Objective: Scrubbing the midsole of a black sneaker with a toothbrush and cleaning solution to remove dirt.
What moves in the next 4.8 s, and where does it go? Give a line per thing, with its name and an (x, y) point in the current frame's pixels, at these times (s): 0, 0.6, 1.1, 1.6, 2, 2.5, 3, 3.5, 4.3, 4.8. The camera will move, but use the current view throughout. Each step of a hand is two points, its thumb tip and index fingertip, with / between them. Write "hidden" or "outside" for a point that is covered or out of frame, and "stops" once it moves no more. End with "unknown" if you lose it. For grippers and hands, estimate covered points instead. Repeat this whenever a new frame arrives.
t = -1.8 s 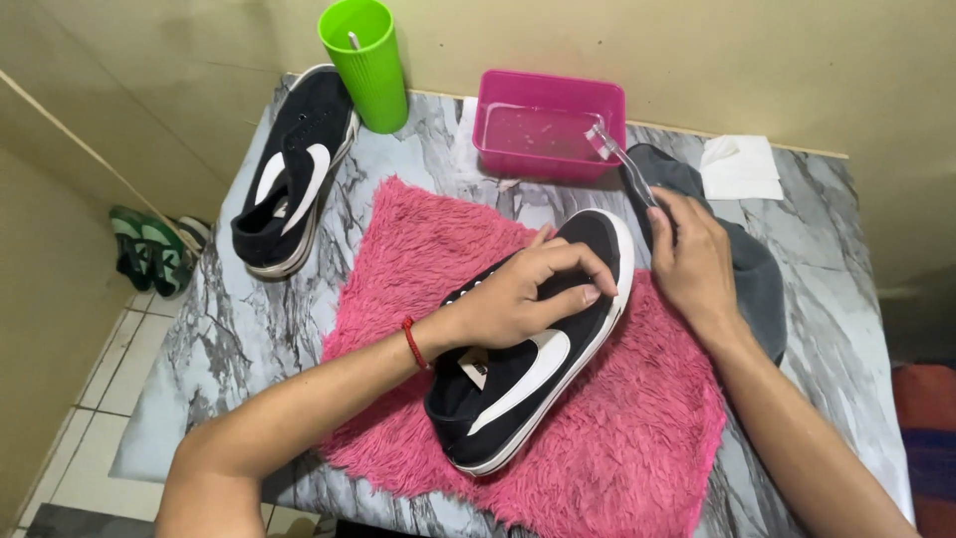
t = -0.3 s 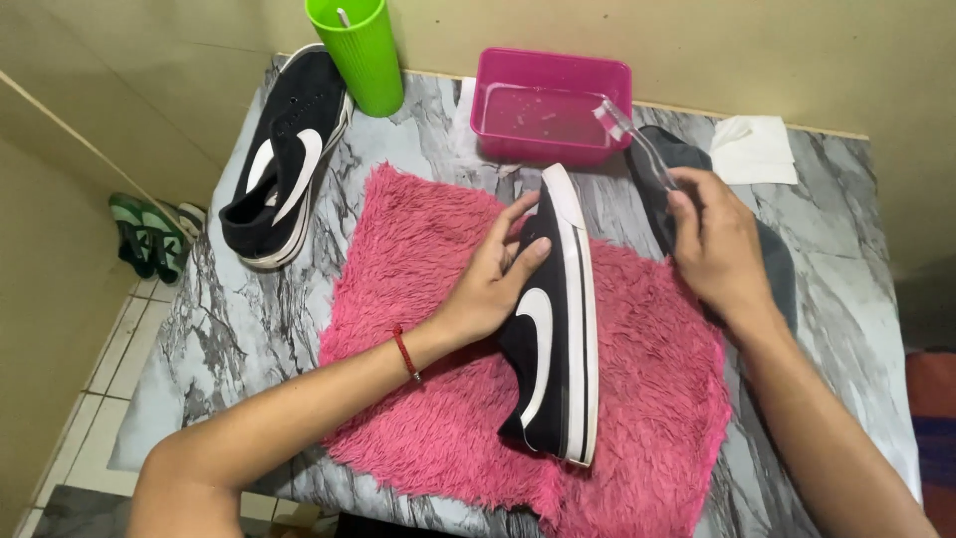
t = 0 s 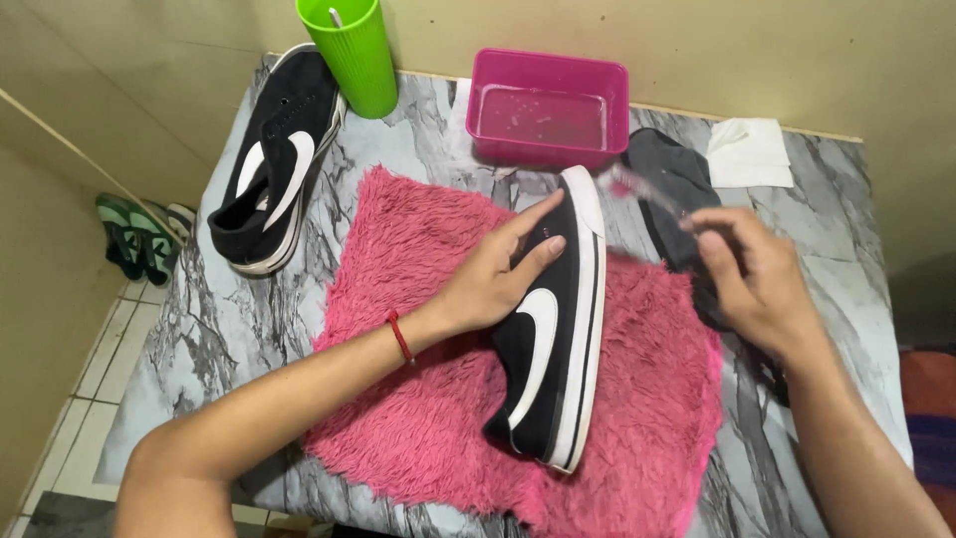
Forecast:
black sneaker with white swoosh: (553, 324) (572, 322) (568, 324) (557, 323) stops
clear toothbrush with pink bristles: (672, 211) (668, 260) (668, 271) (655, 301) (653, 286) (641, 327) (651, 310) (625, 414) (630, 394) (653, 311)
left hand: (558, 243)/(561, 192) (572, 272)/(588, 212) (570, 249)/(621, 189) (548, 244)/(599, 190) (547, 246)/(598, 189) (569, 231)/(594, 188) stops
right hand: (702, 241)/(687, 225) (693, 271)/(683, 266) (691, 271)/(692, 290) (680, 302)/(670, 305) (675, 298)/(664, 296) (668, 337)/(652, 342) (674, 319)/(667, 307) (642, 423)/(631, 424) (655, 390)/(646, 398) (684, 324)/(665, 313)

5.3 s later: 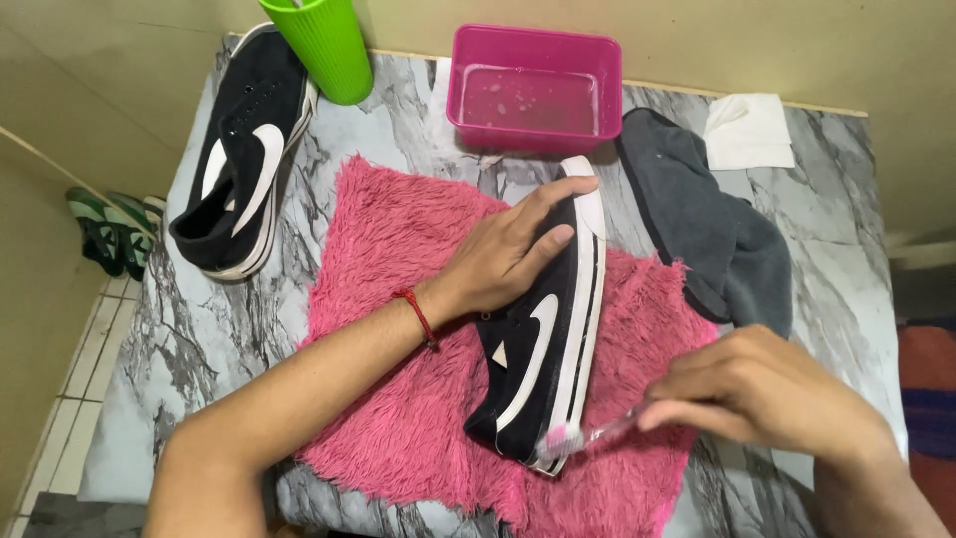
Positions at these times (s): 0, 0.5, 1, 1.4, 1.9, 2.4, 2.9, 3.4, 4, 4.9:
clear toothbrush with pink bristles: (626, 420) (636, 369) (659, 309) (656, 309) (635, 389) (651, 312) (664, 258) (667, 248) (667, 264) (662, 279)
right hand: (644, 436)/(643, 421) (663, 379)/(655, 368) (686, 323)/(672, 313) (685, 325)/(670, 329) (651, 403)/(637, 396) (683, 325)/(668, 321) (689, 274)/(678, 266) (694, 274)/(682, 262) (692, 278)/(681, 270) (681, 303)/(672, 289)

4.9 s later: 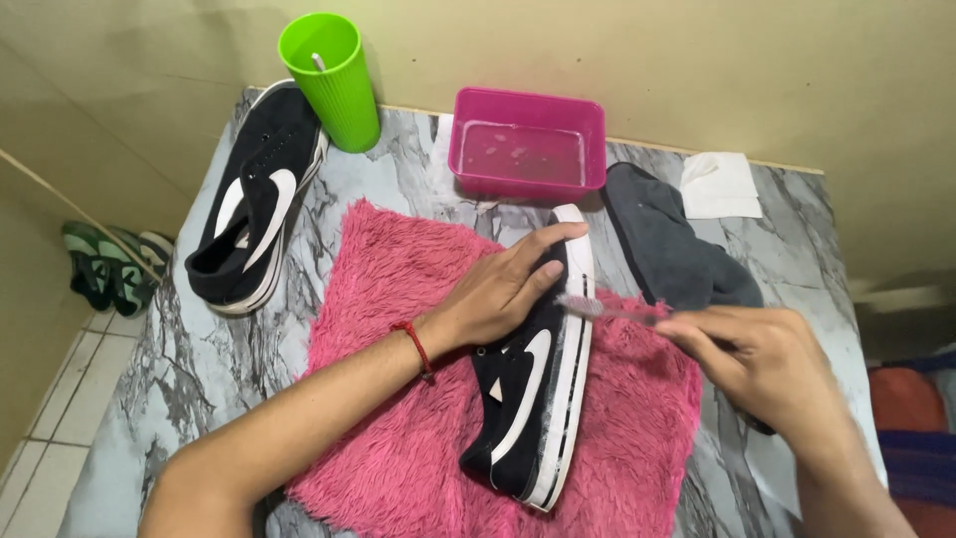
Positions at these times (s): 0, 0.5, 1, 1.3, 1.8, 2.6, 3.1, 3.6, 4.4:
clear toothbrush with pink bristles: (647, 317) (652, 300) (641, 335) (646, 337) (635, 329) (639, 376) (625, 371) (642, 401) (615, 439)
right hand: (665, 339)/(656, 326) (676, 318)/(666, 310) (664, 359)/(655, 345) (671, 363)/(661, 349) (661, 345)/(652, 336) (665, 396)/(656, 385) (648, 388)/(648, 372) (664, 424)/(659, 401) (637, 459)/(635, 433)

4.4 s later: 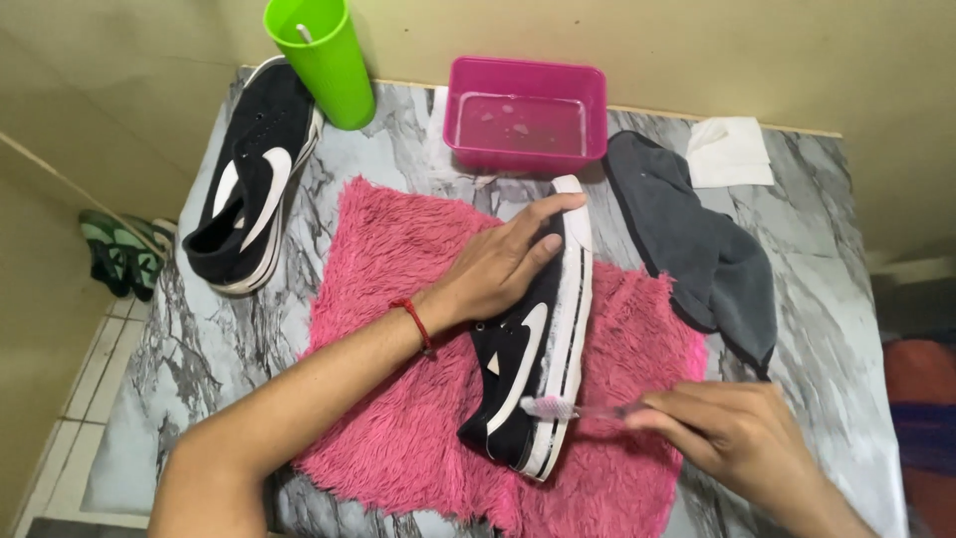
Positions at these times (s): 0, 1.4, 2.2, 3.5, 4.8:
clear toothbrush with pink bristles: (612, 411) (624, 443) (625, 409) (635, 348) (647, 320)
right hand: (635, 431)/(633, 405) (646, 459)/(649, 436) (646, 426)/(644, 411) (666, 360)/(652, 354) (680, 341)/(671, 328)

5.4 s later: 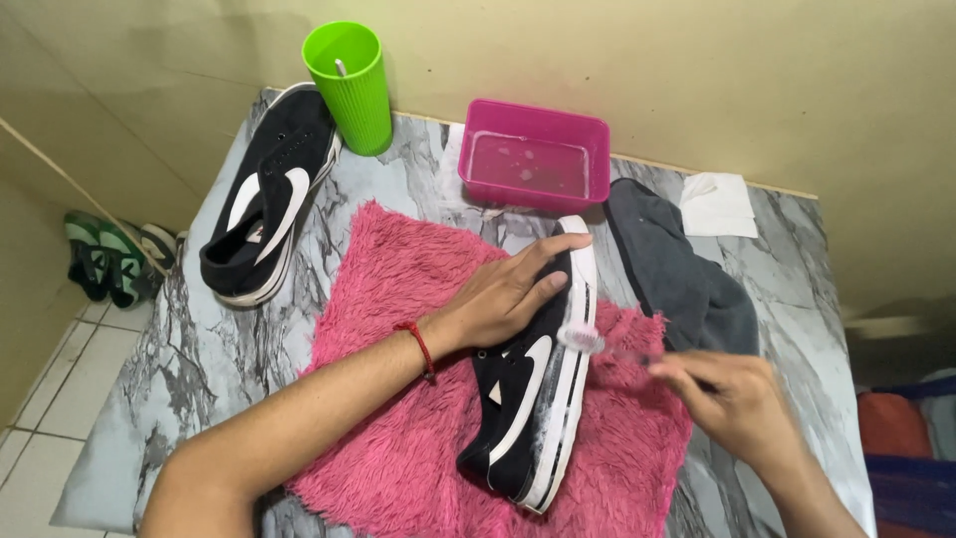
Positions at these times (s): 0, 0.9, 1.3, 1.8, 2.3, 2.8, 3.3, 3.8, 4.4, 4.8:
clear toothbrush with pink bristles: (636, 356) (635, 318) (624, 384) (622, 402) (632, 326) (615, 416) (627, 323) (625, 388) (641, 363) (629, 399)
right hand: (659, 378)/(653, 365) (664, 337)/(648, 337) (652, 405)/(639, 390) (647, 418)/(636, 408) (650, 351)/(645, 339) (634, 432)/(624, 417) (651, 339)/(639, 341) (652, 401)/(643, 391) (655, 390)/(663, 371) (654, 419)/(644, 400)

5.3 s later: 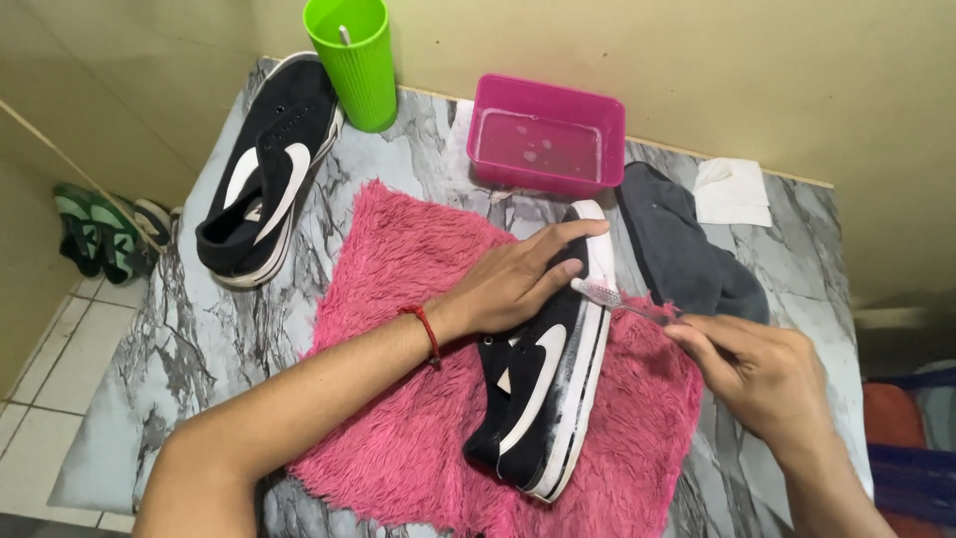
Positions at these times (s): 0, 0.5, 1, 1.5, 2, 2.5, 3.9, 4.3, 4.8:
clear toothbrush with pink bristles: (654, 314) (641, 393) (663, 315) (646, 399) (664, 329) (638, 413) (653, 290) (632, 379) (628, 390)
left hand: (577, 267)/(601, 226) (578, 265)/(601, 224) (576, 265)/(601, 224) (576, 267)/(600, 226) (577, 267)/(601, 225) (577, 265)/(600, 224) (577, 264)/(598, 222) (575, 257)/(601, 223) (628, 241)/(649, 225)
right hand: (672, 338)/(678, 327) (664, 414)/(671, 402) (684, 335)/(694, 331) (673, 424)/(675, 406) (683, 352)/(700, 345) (668, 435)/(650, 419) (680, 310)/(673, 303) (656, 403)/(648, 385) (646, 409)/(635, 391)

